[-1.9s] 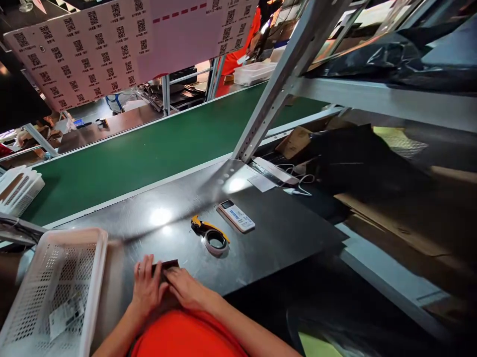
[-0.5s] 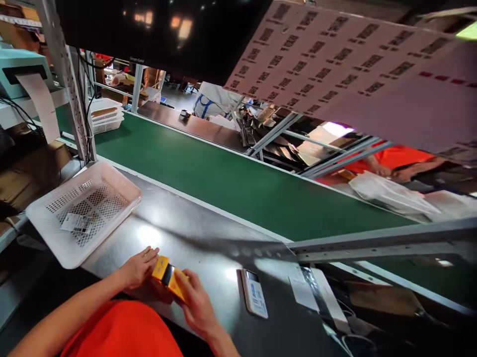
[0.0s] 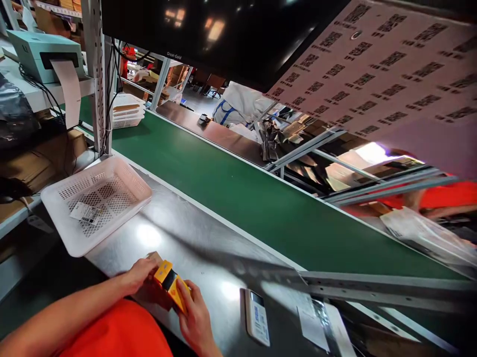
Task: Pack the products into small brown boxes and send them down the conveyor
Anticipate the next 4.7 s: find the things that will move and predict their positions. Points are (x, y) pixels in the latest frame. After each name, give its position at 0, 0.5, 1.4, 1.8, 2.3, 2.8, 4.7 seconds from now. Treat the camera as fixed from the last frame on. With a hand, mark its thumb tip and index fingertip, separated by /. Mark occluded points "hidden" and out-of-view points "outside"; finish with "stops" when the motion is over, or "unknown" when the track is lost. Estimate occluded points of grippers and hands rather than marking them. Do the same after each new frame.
small brown cardboard box: (153, 278) (155, 283) (144, 276) (142, 275) (142, 280) (146, 284) (167, 263)
yellow tape dispenser: (171, 286) (172, 288) (165, 286) (165, 283) (163, 282) (169, 287) (224, 321)
left hand: (160, 258)/(161, 271) (160, 259)/(158, 267) (148, 245)/(147, 251) (146, 257)/(147, 263) (157, 254)/(155, 261) (161, 252)/(157, 260) (167, 247)/(166, 237)
right hand: (184, 307)/(177, 280) (181, 310)/(173, 283) (175, 311)/(167, 282) (178, 308)/(167, 281) (172, 304)/(164, 278) (175, 318)/(169, 288) (237, 327)/(227, 315)

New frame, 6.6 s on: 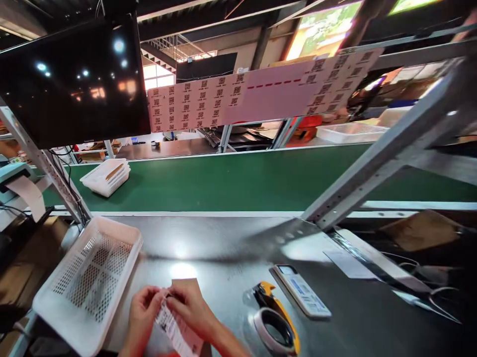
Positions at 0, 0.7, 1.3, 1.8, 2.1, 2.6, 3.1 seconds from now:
white shipping label: (177, 330) (180, 337) (172, 327) (173, 326) (178, 329) (177, 332) (202, 312)
left hand: (160, 290)/(161, 293) (167, 301)/(167, 309) stops
right hand: (166, 295)/(162, 294) (166, 302)/(161, 304) (167, 303)/(162, 307) (166, 301)/(162, 305) (169, 301)/(164, 306) (173, 317)/(173, 321) (198, 284)/(203, 283)

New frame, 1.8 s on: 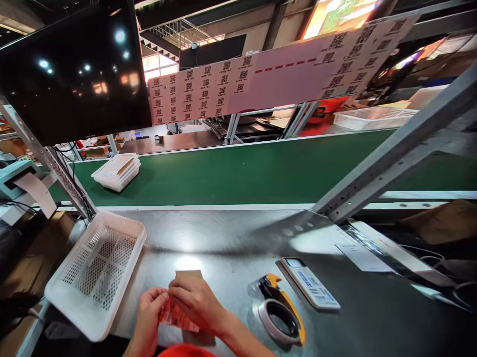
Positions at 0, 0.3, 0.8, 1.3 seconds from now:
white shipping label: (177, 315) (182, 318) (181, 320) (205, 301)
right hand: (170, 291)/(167, 296) (173, 292)/(168, 297) (177, 307)/(177, 311) (202, 276)/(208, 275)

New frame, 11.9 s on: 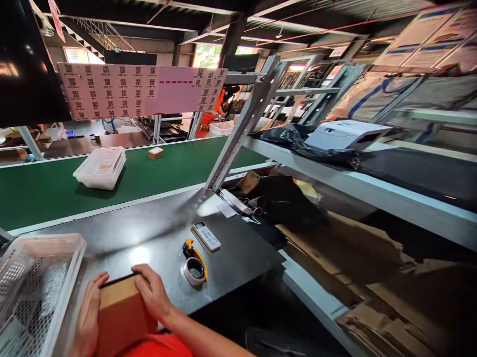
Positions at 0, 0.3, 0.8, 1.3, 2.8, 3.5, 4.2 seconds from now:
yellow tape dispenser: (194, 265) (194, 265) (187, 268) (130, 279) (122, 295) (119, 299) (114, 304)
small brown cardboard box: (123, 312) (127, 298) (134, 300) (134, 300) (126, 309) (128, 310) (124, 315)
left hand: (95, 291)/(107, 278) (113, 305)/(120, 290) (116, 311)/(123, 292) (121, 314)/(125, 295) unknown
right hand: (136, 278)/(129, 273) (141, 304)/(134, 282) (193, 266)/(198, 267) (157, 286)/(151, 272) (155, 301)/(136, 290) (152, 300)/(133, 291) (143, 304)/(129, 295)

